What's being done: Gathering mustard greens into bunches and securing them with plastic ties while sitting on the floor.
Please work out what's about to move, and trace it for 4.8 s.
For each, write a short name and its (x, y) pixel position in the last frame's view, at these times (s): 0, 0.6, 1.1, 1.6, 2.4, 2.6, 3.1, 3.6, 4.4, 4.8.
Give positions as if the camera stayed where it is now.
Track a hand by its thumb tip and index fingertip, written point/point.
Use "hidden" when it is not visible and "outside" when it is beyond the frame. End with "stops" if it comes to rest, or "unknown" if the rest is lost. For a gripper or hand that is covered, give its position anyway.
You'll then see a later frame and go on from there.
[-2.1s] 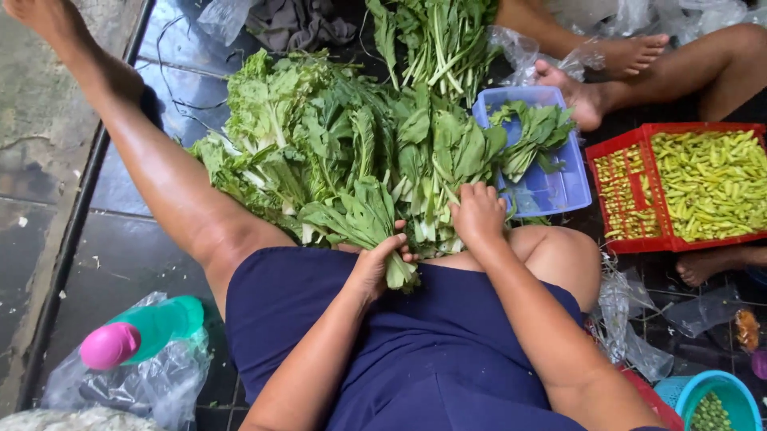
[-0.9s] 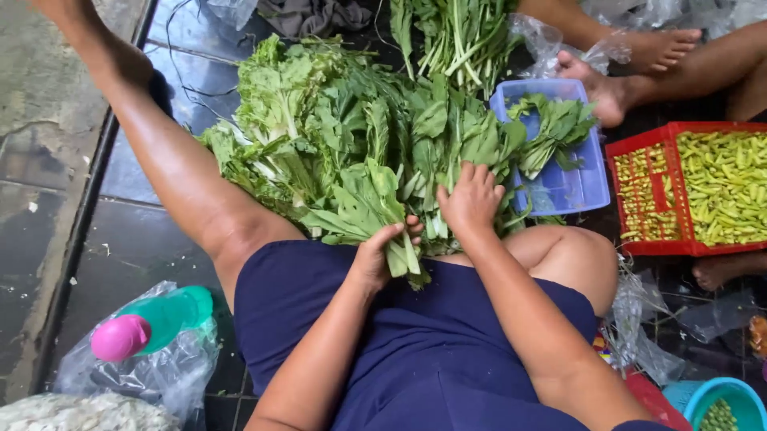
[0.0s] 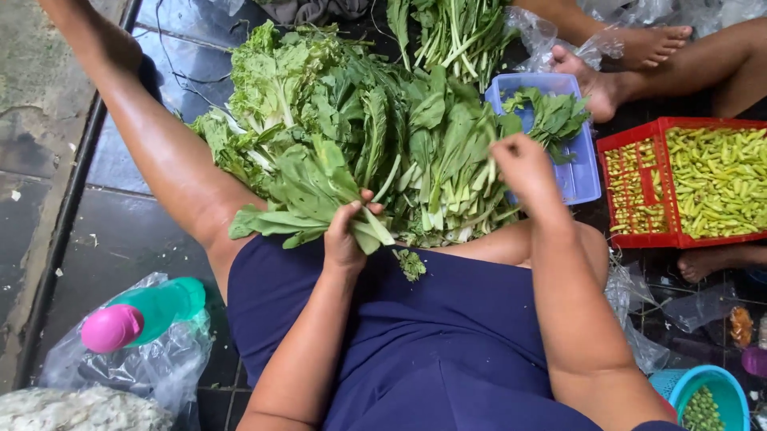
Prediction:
bunch of mustard greens: (321, 195) (334, 192) (349, 200) (371, 209) (375, 212) (375, 211) (371, 212) (406, 229) (449, 232) (430, 228)
single long mustard leaf: (489, 150) (439, 117) (280, 94) (268, 121) stops
handful of mustard greens: hidden hidden hidden (467, 154) (471, 160) (471, 152) (489, 144) (537, 122) hidden hidden
left hand: (357, 202)/(369, 195) (364, 207)/(379, 201) (378, 213)/(389, 219) (397, 221)/(405, 231) (399, 217)/(406, 226) (399, 217)/(406, 226) (395, 218)/(401, 227) (431, 223)/(443, 239) (444, 254)/(446, 256) (437, 246)/(442, 252)
right hand: (492, 149)/(494, 150) (505, 134)/(515, 141) (440, 102)/(449, 101) (482, 177)/(495, 176) (432, 186)/(485, 174) (440, 189)/(487, 166) (477, 181)/(501, 163) (551, 152)/(554, 139) (459, 315)/(488, 274) (627, 335)/(621, 335)

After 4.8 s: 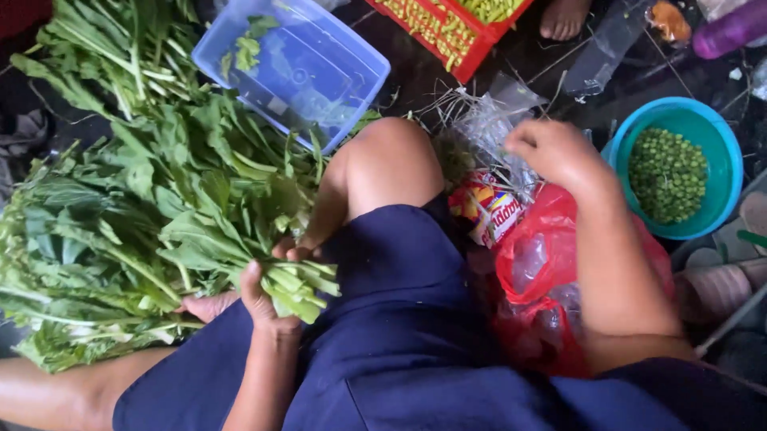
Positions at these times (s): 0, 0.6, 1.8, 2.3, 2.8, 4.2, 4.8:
bunch of mustard greens: (234, 254) (230, 249) (184, 294) (190, 290) (195, 286) (205, 285) (154, 312)
thin plastic tie: hidden hidden (561, 20) (558, 43) hidden (705, 104) (436, 145)
left hand: (251, 263)/(276, 252) (248, 261)/(271, 250) (204, 304)/(228, 282) (210, 302)/(224, 267) (205, 299)/(217, 256) (219, 297)/(236, 267) (189, 342)/(199, 273)
right hand: (512, 147)/(512, 149) (500, 174)/(501, 173) (617, 35)/(618, 26) (617, 28)/(610, 27) unknown

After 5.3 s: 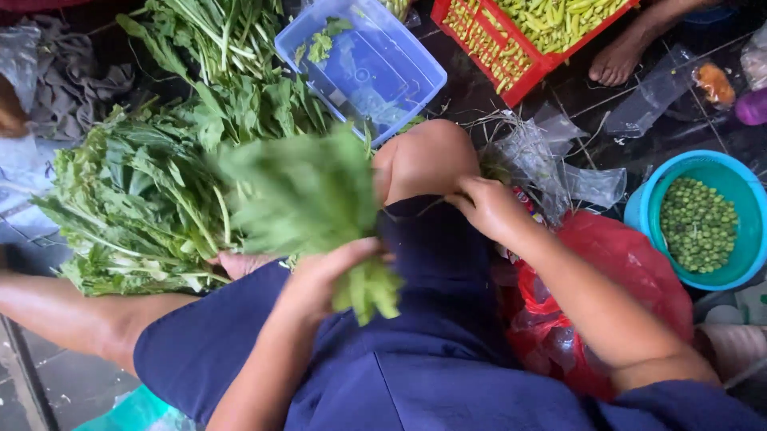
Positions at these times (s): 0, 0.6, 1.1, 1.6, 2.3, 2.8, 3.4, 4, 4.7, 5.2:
bunch of mustard greens: (321, 210) (428, 202) (431, 202) (432, 200) (438, 193) (449, 196) (459, 201) (435, 197) (435, 197) (441, 199)
thin plastic tie: (429, 206) (454, 238) (418, 223) (391, 204) (449, 214) (447, 217) (479, 226) (434, 219) (448, 218) (443, 237)
left hand: (374, 241)/(375, 239) (459, 237)/(431, 223) (435, 249)/(400, 216) (386, 208)/(386, 212) (444, 225)/(442, 218) (449, 227)/(448, 223) (450, 230)/(455, 226) (441, 228)/(442, 224) (449, 231)/(441, 230) (443, 241)/(435, 237)
right hand: (447, 194)/(456, 201) (463, 244)/(464, 230) (462, 235)/(420, 215) (461, 231)/(422, 213) (452, 232)/(451, 199) (456, 217)/(455, 212) (503, 247)/(499, 244) (440, 221)/(444, 218) (452, 221)/(457, 216) (443, 247)/(451, 244)

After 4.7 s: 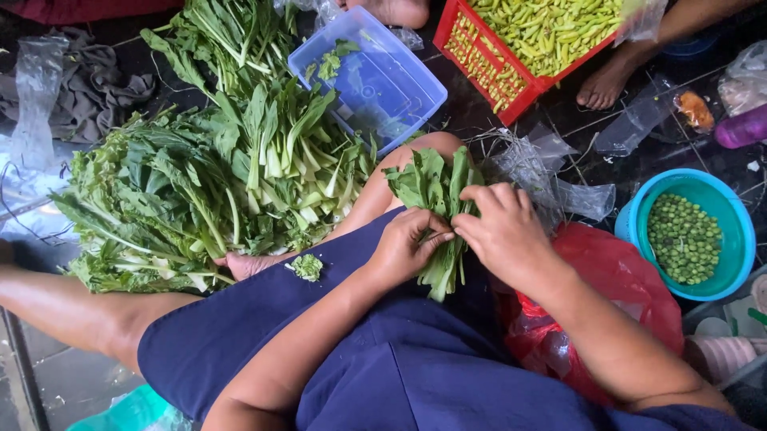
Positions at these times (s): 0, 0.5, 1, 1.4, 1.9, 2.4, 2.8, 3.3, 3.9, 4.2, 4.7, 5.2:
thin plastic tie: (451, 224) (446, 242) (446, 227) (447, 232) (446, 230) (440, 235) (443, 228) (458, 229) (455, 234) stops
left hand: (451, 236)/(444, 235) (446, 246)/(438, 241) (448, 246)/(442, 247) (439, 236)/(438, 238) (426, 239)/(419, 240) (449, 242)/(435, 242) (449, 240)/(444, 241) (451, 236)/(447, 235) (453, 239)/(443, 187) (449, 241)/(441, 191) (458, 237)/(460, 232) (455, 237)/(448, 237)
right hand: (455, 227)/(459, 222) (446, 251)/(453, 249) (456, 231)/(454, 228) (455, 230)/(458, 223) (475, 225)/(480, 223) (449, 247)/(445, 240) (453, 232)/(449, 229) (470, 234)/(474, 231) (461, 237)/(462, 232) (461, 233)/(459, 230) (459, 241)/(455, 240) (466, 237)/(463, 229)

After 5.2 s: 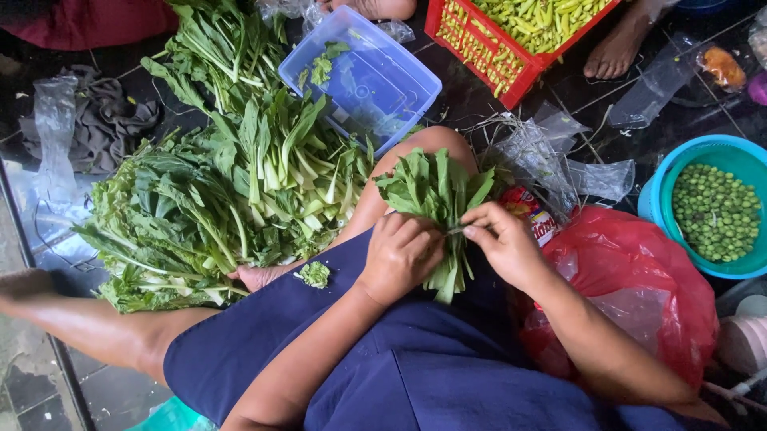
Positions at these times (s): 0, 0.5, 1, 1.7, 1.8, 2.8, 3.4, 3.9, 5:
bunch of mustard greens: (439, 206) (441, 212) (394, 114) (368, 80) stops
thin plastic tie: (454, 231) (455, 232) (397, 143) (376, 90) stops
bunch of mustard greens with thick pale stem: hidden hidden (270, 148) (270, 148) (265, 150) (256, 154) (263, 181) (255, 192) (245, 223)
left hand: (447, 234)/(440, 234) (419, 243)/(412, 232) (361, 194)/(340, 161) (251, 174)/(245, 178) (265, 169)/(253, 174) (263, 155)/(260, 182) (258, 197)/(272, 195) (250, 207)/(268, 201) (260, 245)/(258, 236)
right hand: (465, 231)/(462, 222) (450, 249)/(460, 228) (389, 150)/(406, 123) (313, 141)/(324, 137) (295, 159)/(317, 159) (267, 201)/(271, 184) (271, 203)/(265, 194) (315, 158)/(321, 148) (273, 177)/(248, 156)

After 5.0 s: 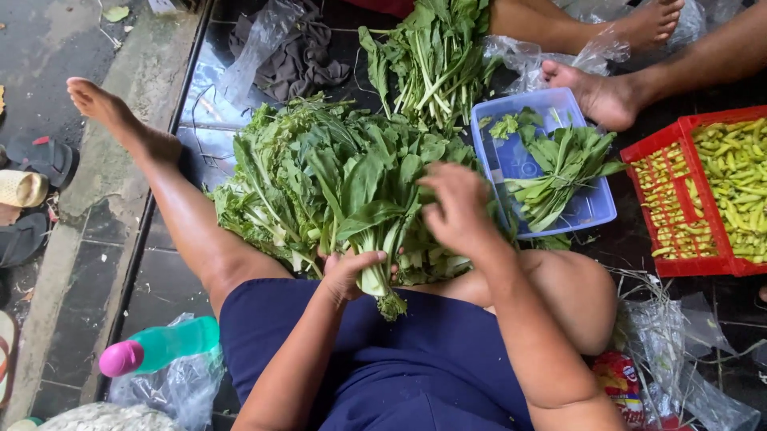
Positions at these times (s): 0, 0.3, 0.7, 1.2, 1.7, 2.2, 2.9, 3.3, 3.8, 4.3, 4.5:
bunch of mustard greens with thick pale stem: (369, 221) (366, 223) (372, 240) (385, 251) (420, 268) (473, 290) (443, 277) (411, 263) (465, 223) (524, 317) (539, 327)
thin plastic tie: hidden hidden hidden hidden hidden hidden hidden outside (577, 325) (480, 331) (492, 333)
left hand: (382, 259)/(378, 245) (391, 263)/(388, 247) (379, 262)/(395, 263) (404, 267)/(421, 260) (446, 299)/(445, 298) (475, 364)/(454, 321) (445, 331)/(444, 335) (435, 330)/(453, 310) (522, 370)/(508, 341) (545, 392)/(507, 345) (541, 400)/(505, 344)
right hand: (433, 211)/(424, 180) (404, 206)/(402, 197) (402, 221)/(407, 209) (446, 305)/(449, 274) (445, 366)/(485, 300) (720, 392)/(721, 382) (700, 353)/(703, 368) outside (593, 329)/(595, 326) (543, 387)/(546, 376) (532, 385)/(525, 374)

